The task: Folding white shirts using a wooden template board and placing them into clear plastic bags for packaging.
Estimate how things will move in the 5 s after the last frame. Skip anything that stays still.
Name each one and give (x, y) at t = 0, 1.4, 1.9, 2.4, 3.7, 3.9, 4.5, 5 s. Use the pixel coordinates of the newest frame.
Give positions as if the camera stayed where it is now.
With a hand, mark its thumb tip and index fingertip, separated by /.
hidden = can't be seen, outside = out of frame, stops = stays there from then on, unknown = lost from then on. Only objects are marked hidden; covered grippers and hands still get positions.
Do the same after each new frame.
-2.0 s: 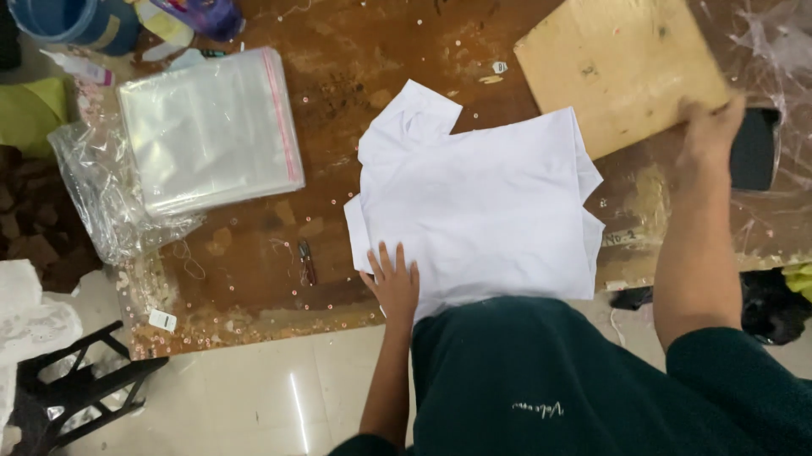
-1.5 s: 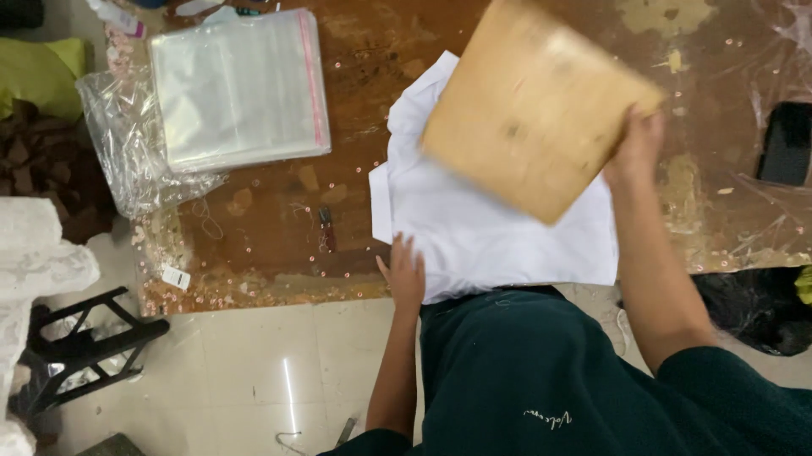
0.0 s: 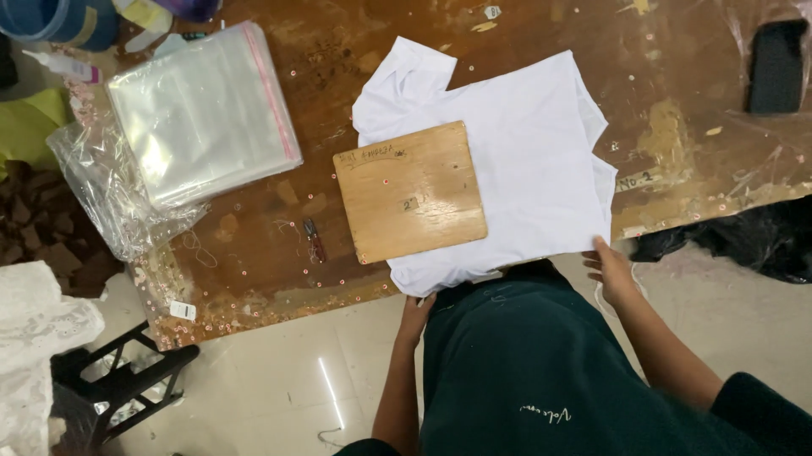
white short-sleeved shirt: (501, 171) (499, 154) (486, 152) (485, 172) (482, 187) (488, 178) (481, 177) (466, 176)
left hand: (441, 289)/(421, 279) (446, 245)/(444, 223) (381, 98)/(362, 83) (388, 167)/(385, 163) (414, 174)/(403, 152) (423, 174)/(406, 153) (594, 224)/(593, 203) (552, 208)/(551, 205)
right hand: (599, 240)/(591, 252) (579, 204)/(601, 182) (533, 79)/(533, 52) (558, 114)/(556, 109) (457, 162)/(456, 136) (516, 143)/(522, 119) (579, 100)/(580, 82) (517, 102)/(506, 96)

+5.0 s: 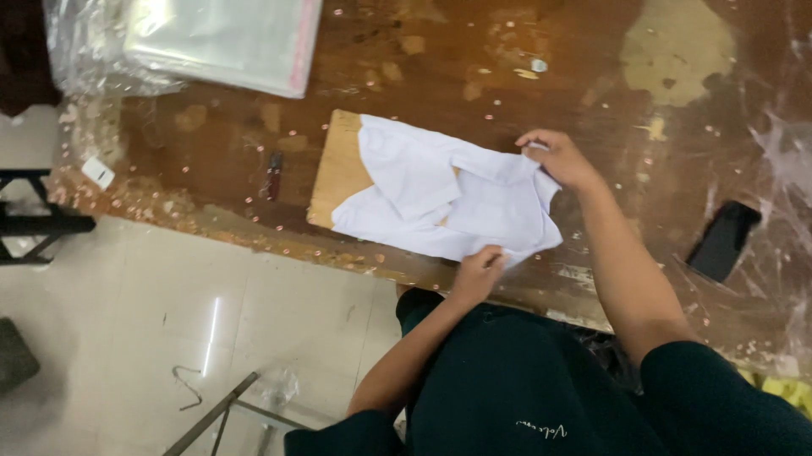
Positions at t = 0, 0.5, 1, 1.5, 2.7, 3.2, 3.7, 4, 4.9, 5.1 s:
white short-sleeved shirt: (447, 190) (384, 193) (383, 186) (413, 168) (431, 173) (436, 160) (443, 159) (439, 163) (437, 186) (444, 169)
wooden template board: (340, 171) (340, 171) (335, 157) (455, 238) (456, 248) (474, 239) (569, 290) (607, 209) (593, 137) (593, 137)
left hand: (505, 257)/(505, 254) (324, 225)/(331, 227) (326, 219)/(319, 226) (372, 248)/(376, 245) (387, 221)/(378, 211) (428, 166)/(430, 146) (439, 182)/(439, 156) (425, 224)/(425, 209) (407, 223)/(382, 200) (427, 211)/(417, 185)
right hand: (524, 149)/(517, 139) (370, 135)/(365, 117) (395, 133)/(400, 124) (488, 154)/(480, 152) (514, 220)/(514, 219) (476, 244)/(475, 253) (631, 320)/(629, 320) (632, 270)/(631, 269) (474, 199)/(499, 170) (445, 185)/(445, 179)

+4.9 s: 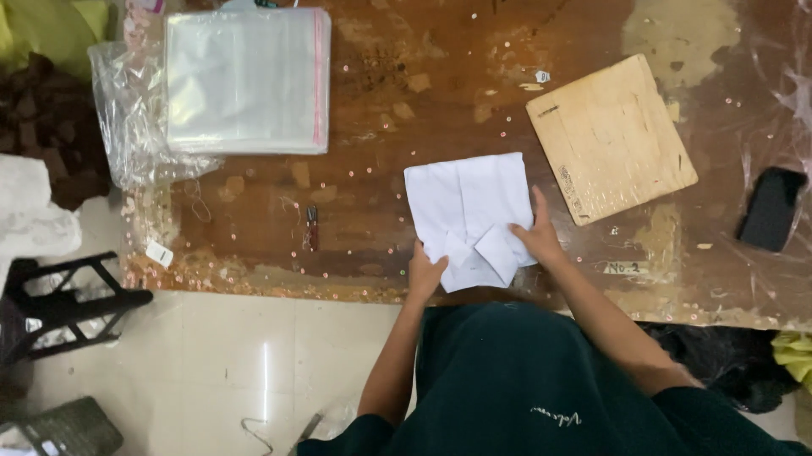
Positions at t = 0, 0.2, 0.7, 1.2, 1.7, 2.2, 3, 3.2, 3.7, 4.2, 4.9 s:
white short-sleeved shirt: (469, 215) (473, 198) (439, 193) (416, 160) (458, 181) (551, 244) (571, 253) (570, 248) (559, 236) (569, 226) (608, 231)
clear plastic bag: hidden hidden hidden (241, 70) (390, 134) (485, 177) (490, 172) stops
red-handled thread snips: (312, 228) (312, 228) (312, 228) (312, 228) (312, 228) (312, 228) (312, 228) (312, 228) (312, 228) (315, 230) (511, 236)
left hand: (449, 255)/(419, 237) (465, 241)/(450, 218) (359, 167)/(356, 159) (294, 120)/(292, 118) (400, 202)/(397, 204) (485, 244)/(480, 243) (499, 177)/(495, 181) (487, 172)/(485, 178) (351, 226)/(342, 225) (323, 236)/(316, 238) (522, 242)/(511, 235)
right hand: (509, 222)/(526, 190) (478, 215)/(476, 207) (451, 207)/(461, 209) (442, 193)/(451, 200) (478, 216)/(488, 225) (544, 255)/(546, 252) (546, 257)/(546, 247) (547, 254)/(546, 245) (544, 253)/(554, 241) (553, 252)/(570, 214) (522, 233)/(513, 226)

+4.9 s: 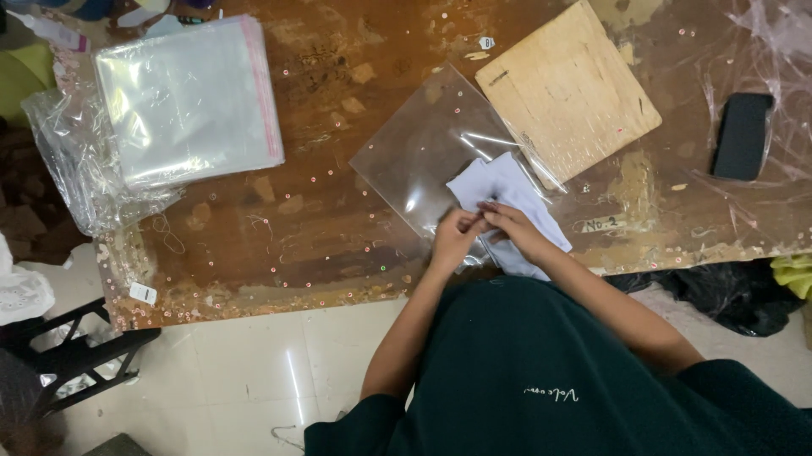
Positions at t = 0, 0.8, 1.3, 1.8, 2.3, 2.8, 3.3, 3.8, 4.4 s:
white short-sleeved shirt: (510, 205) (510, 205) (510, 205) (510, 205) (510, 205) (510, 205) (510, 205) (545, 224) (551, 226)
red-handled thread snips: (480, 218) (475, 174) (463, 180) (464, 178) (462, 179) (475, 173) (631, 184) (646, 193) (646, 193)
left hand: (489, 223)/(479, 216) (452, 177)/(453, 179) (450, 176)/(450, 177) (449, 174)/(450, 177) (451, 173)/(451, 177) (428, 170)/(428, 173) (357, 213)/(343, 201) (477, 216)/(465, 196) (512, 231)/(514, 205)
right hand: (489, 214)/(480, 207) (477, 182)/(484, 178) (470, 187)/(477, 183) (471, 186)/(479, 181) (468, 186)/(477, 181) (478, 181)/(488, 177) (624, 191)/(649, 175) (515, 221)/(530, 204) (535, 224)/(545, 214)

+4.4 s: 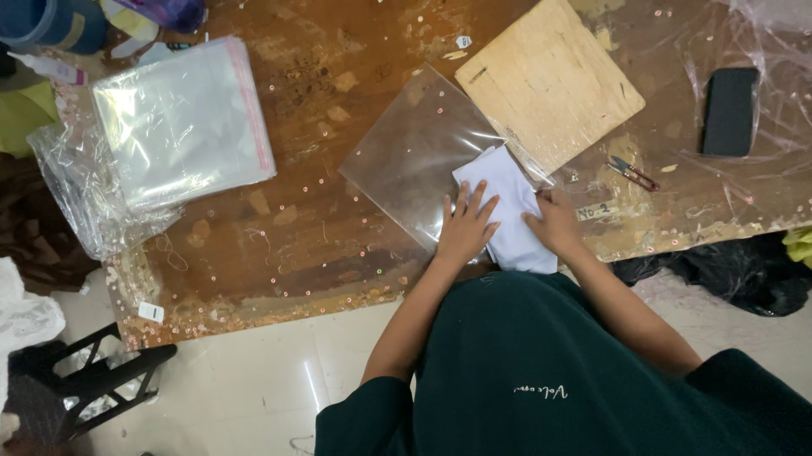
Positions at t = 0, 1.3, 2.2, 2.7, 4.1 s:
white short-sleeved shirt: (507, 209) (561, 251) (433, 197) (422, 187) (437, 199)
clear plastic bag: (434, 155) (442, 159) (413, 173) (416, 168) (435, 174)
left hand: (499, 223)/(498, 197) (502, 196)/(515, 191) (513, 243)/(525, 224) (525, 254)/(521, 222) (482, 274)/(475, 237)
right hand: (524, 214)/(533, 203) (570, 270)/(575, 262) (460, 214)/(467, 198) (460, 200)/(458, 166) (474, 235)/(471, 203)

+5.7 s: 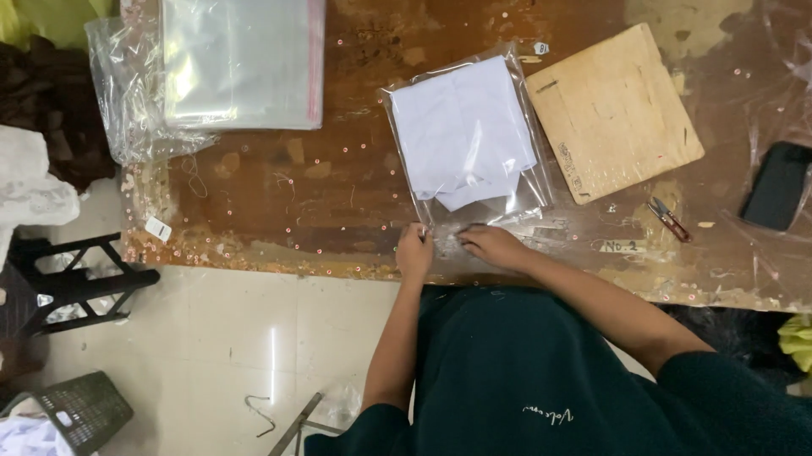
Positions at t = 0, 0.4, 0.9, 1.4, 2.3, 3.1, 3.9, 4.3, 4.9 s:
white short-sleeved shirt: (462, 133) (459, 143) (460, 143) (455, 145) (469, 146) (469, 156) (470, 161) (458, 136) (465, 175)
clear plastic bag: (467, 146) (466, 153) (466, 151) (460, 158) (471, 158) (471, 159) (470, 161) (458, 136) (465, 175)
left hand: (429, 233)/(423, 230) (438, 252)/(436, 240) (436, 239)/(441, 239) (409, 232)/(414, 237) (421, 230)/(420, 230) (425, 254)/(422, 251) (420, 216)/(406, 213) (474, 196)/(466, 194) (494, 255)/(501, 229)
right hand: (461, 247)/(456, 240) (443, 257)/(444, 251) (462, 262)/(464, 261) (781, 217)/(799, 219) (539, 203)/(544, 200) (551, 231)/(548, 227) (520, 216)/(522, 200) (463, 235)/(465, 199) (545, 199)/(549, 201)

